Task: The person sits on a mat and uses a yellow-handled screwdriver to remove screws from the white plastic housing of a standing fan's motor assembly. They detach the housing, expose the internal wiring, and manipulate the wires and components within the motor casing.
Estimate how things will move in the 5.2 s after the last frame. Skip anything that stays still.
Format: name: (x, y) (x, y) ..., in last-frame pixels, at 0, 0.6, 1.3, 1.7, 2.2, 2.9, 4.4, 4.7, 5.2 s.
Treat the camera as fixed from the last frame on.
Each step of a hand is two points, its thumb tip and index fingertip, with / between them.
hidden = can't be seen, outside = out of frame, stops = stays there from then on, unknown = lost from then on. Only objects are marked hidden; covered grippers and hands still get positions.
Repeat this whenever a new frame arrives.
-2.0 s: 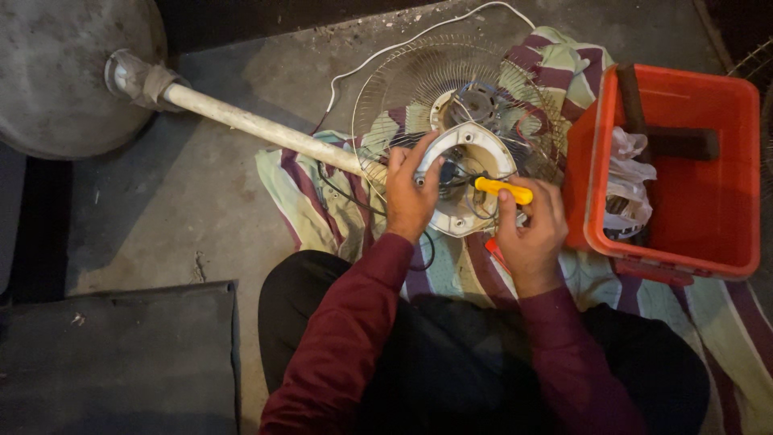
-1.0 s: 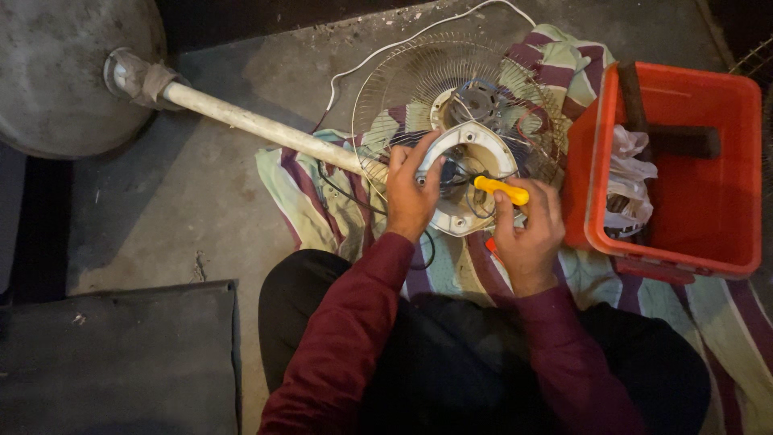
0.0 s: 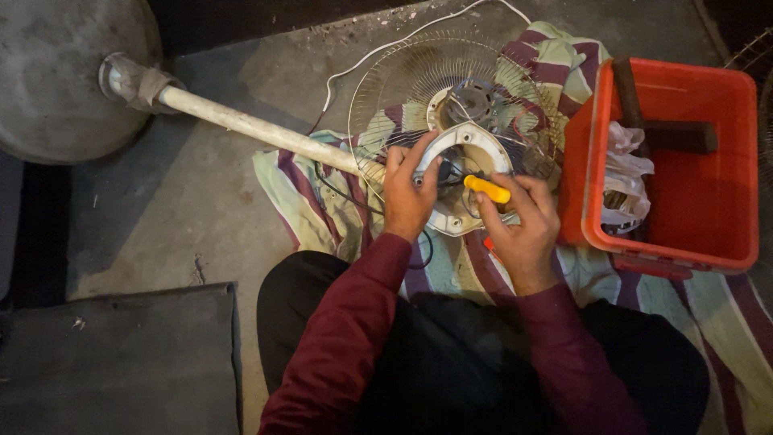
right hand: (485, 198)/(499, 177) (503, 191)/(517, 173) (512, 191)/(517, 176) (506, 188)/(527, 180) (504, 187)/(521, 171) (508, 194)/(517, 158) (508, 182)/(522, 158) (510, 189)/(514, 177) (500, 190)/(512, 162)

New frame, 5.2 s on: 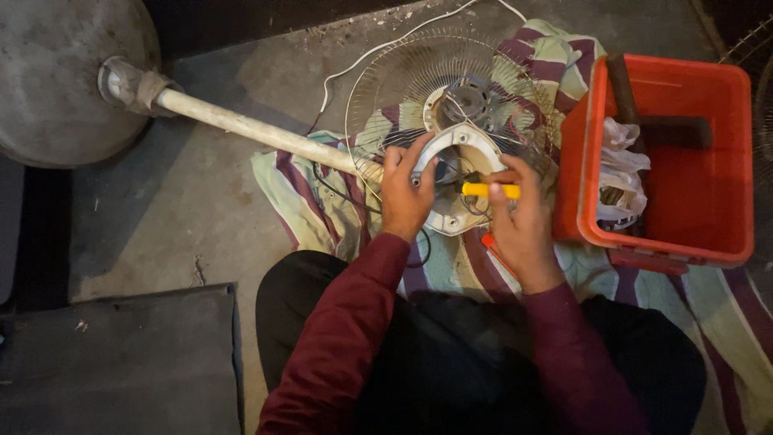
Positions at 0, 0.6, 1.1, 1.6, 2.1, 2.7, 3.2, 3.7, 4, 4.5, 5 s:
yellow-handled screwdriver: (478, 190) hidden hidden (512, 222) (500, 223) (477, 255) (489, 247) (502, 235) (511, 227) (515, 218) hidden
left hand: (433, 161)/(428, 133) (439, 161)/(434, 133) (444, 163)/(440, 133) (446, 164)/(443, 135) (430, 156)/(423, 128) (428, 158)/(420, 133) (427, 160)/(421, 134) (429, 157)/(431, 138) (440, 165)/(442, 146) (448, 165)/(450, 143) (454, 167)/(450, 143)
right hand: (496, 188)/(507, 160) (455, 182)/(459, 188) (452, 177)/(458, 181) (452, 179)/(456, 172) (474, 208)/(480, 198) (459, 263)/(460, 255) (474, 248)/(474, 242) (459, 202)/(458, 178) (448, 190)/(454, 182) (465, 190)/(466, 182) (455, 190)/(458, 187)

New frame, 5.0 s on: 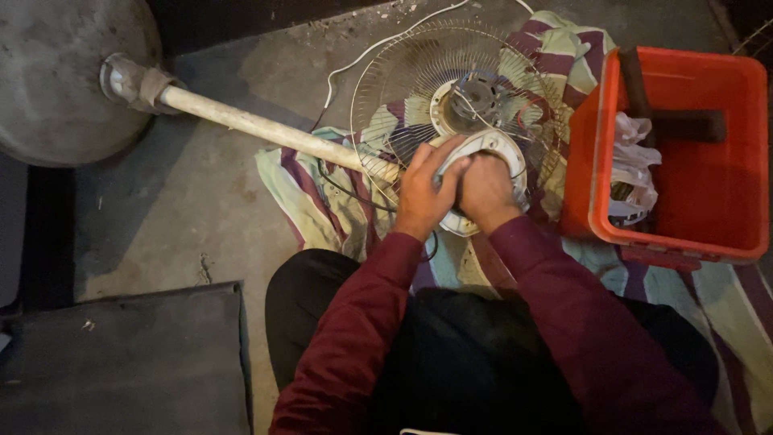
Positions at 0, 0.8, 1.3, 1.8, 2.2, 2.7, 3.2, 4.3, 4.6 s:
white plastic fan motor housing: (479, 180) (482, 184) (494, 184) (522, 210) (523, 210) (519, 202) (521, 199) (476, 175) (475, 175)
left hand: (465, 160)/(460, 135) (451, 156)/(454, 140) (437, 153)/(455, 153) (485, 195)/(491, 174) (484, 197)/(491, 182) (483, 181)/(486, 161) (480, 182)/(480, 164) (456, 153)/(454, 129) (456, 154)/(453, 124)
right hand: (462, 183)/(465, 179) (459, 182)/(462, 178) (463, 176)/(457, 170) (491, 187)/(484, 180) (490, 183)/(483, 178) (485, 182)/(478, 177) (481, 175)/(476, 172) (443, 170)/(450, 167) (447, 179)/(456, 173)

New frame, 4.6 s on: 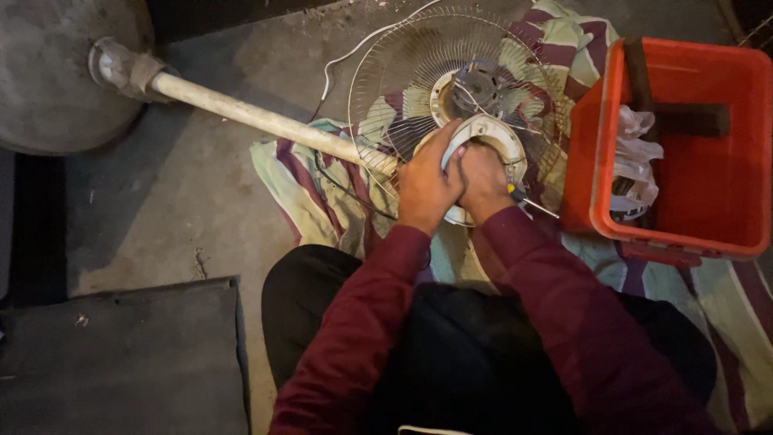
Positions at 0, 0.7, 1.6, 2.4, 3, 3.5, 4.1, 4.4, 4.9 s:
yellow-handled screwdriver: (513, 191) (523, 193) hidden hidden hidden (527, 239) (525, 237) (545, 200) (547, 197)
white plastic fan motor housing: (478, 170) (480, 171) (462, 169) (475, 163) (474, 164) (469, 161) (463, 156) (466, 161) (465, 155)
left hand: (460, 150)/(457, 118) (452, 149)/(448, 118) (430, 155)/(437, 114) (468, 181)/(495, 144) (436, 156)/(447, 114) (479, 170)/(502, 139) (478, 169)/(490, 154) (459, 162)/(477, 140) (418, 141)/(431, 112)
right hand: (449, 174)/(458, 168) (464, 175)/(465, 174) (499, 186)/(503, 162) (475, 207)/(497, 180) (502, 200)/(509, 181) (512, 186)/(509, 178) (503, 188)/(504, 167) (512, 180)/(515, 166) (516, 177)/(519, 166)

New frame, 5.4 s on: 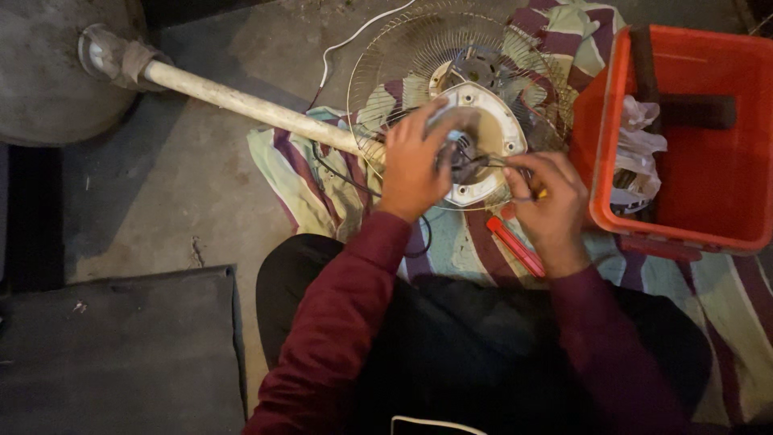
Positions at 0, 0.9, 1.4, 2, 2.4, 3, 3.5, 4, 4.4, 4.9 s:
yellow-handled screwdriver: (542, 195) (534, 197) (530, 198) (543, 194) (556, 190) (530, 220) (529, 220) (533, 215) (528, 218) (523, 221)
white plastic fan motor housing: (471, 144) (468, 144) (467, 142) (435, 121) (439, 123) (454, 119) stops
white cylindrical capacitor with red end: hidden (491, 209) (484, 224) (510, 212) (526, 195) (515, 189) (515, 186) (513, 185) (493, 209) (499, 202)
left hand: (450, 146)/(462, 111) (452, 153)/(455, 137) (438, 159)/(452, 131) (402, 146)/(413, 116) (412, 151)/(422, 111) (501, 171)/(510, 148) (488, 168)/(495, 161) (488, 180)/(488, 174) (471, 166)/(480, 159) (477, 172)/(491, 164)
right hand: (510, 173)/(515, 160) (495, 191)/(514, 160) (489, 208)/(499, 198) (504, 188)/(500, 186) (527, 169)/(521, 164) (522, 168)/(514, 166) (526, 165)/(520, 164) (522, 169)/(518, 166) (500, 178)/(495, 184) (520, 169)/(511, 177)

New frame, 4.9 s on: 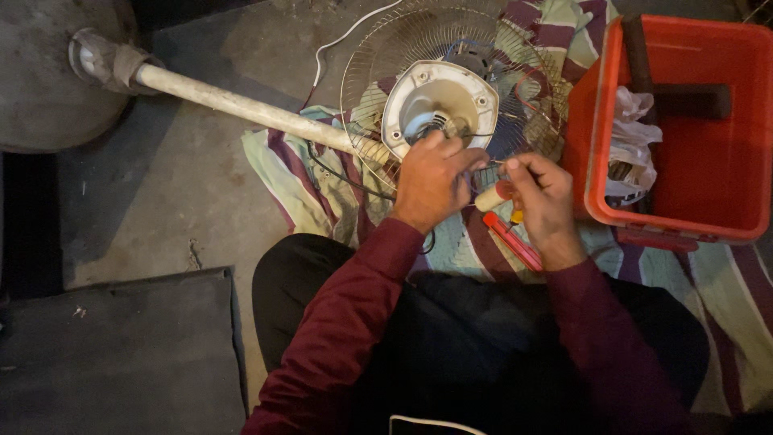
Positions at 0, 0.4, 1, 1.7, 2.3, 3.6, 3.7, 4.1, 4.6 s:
yellow-handled screwdriver: (517, 215) (591, 197) (538, 208) (584, 209) (521, 224) (564, 186) (563, 184) hidden hidden
white plastic fan motor housing: (440, 115) (404, 127) (441, 139) (443, 142) (449, 142) (456, 160) (457, 158) (458, 170) (452, 180)
white cylindrical capacitor with red end: (493, 197) (575, 179) (536, 172) (543, 189) hidden hidden hidden hidden hidden
left hand: (470, 167)/(482, 158) (404, 119)/(405, 117) (457, 144)/(456, 135) (467, 163)/(466, 152) (472, 162)/(469, 150) (421, 140)/(428, 108) (425, 132)/(430, 111) (468, 144)/(469, 127) (453, 140)/(439, 113)
right hand: (513, 163)/(505, 171) (626, 124)/(613, 152) (557, 148)/(558, 131) (606, 138)/(617, 110) (506, 163)/(500, 156) (527, 163)/(525, 162) (527, 160)/(525, 158) (482, 191)/(481, 163) (523, 186)/(520, 169)

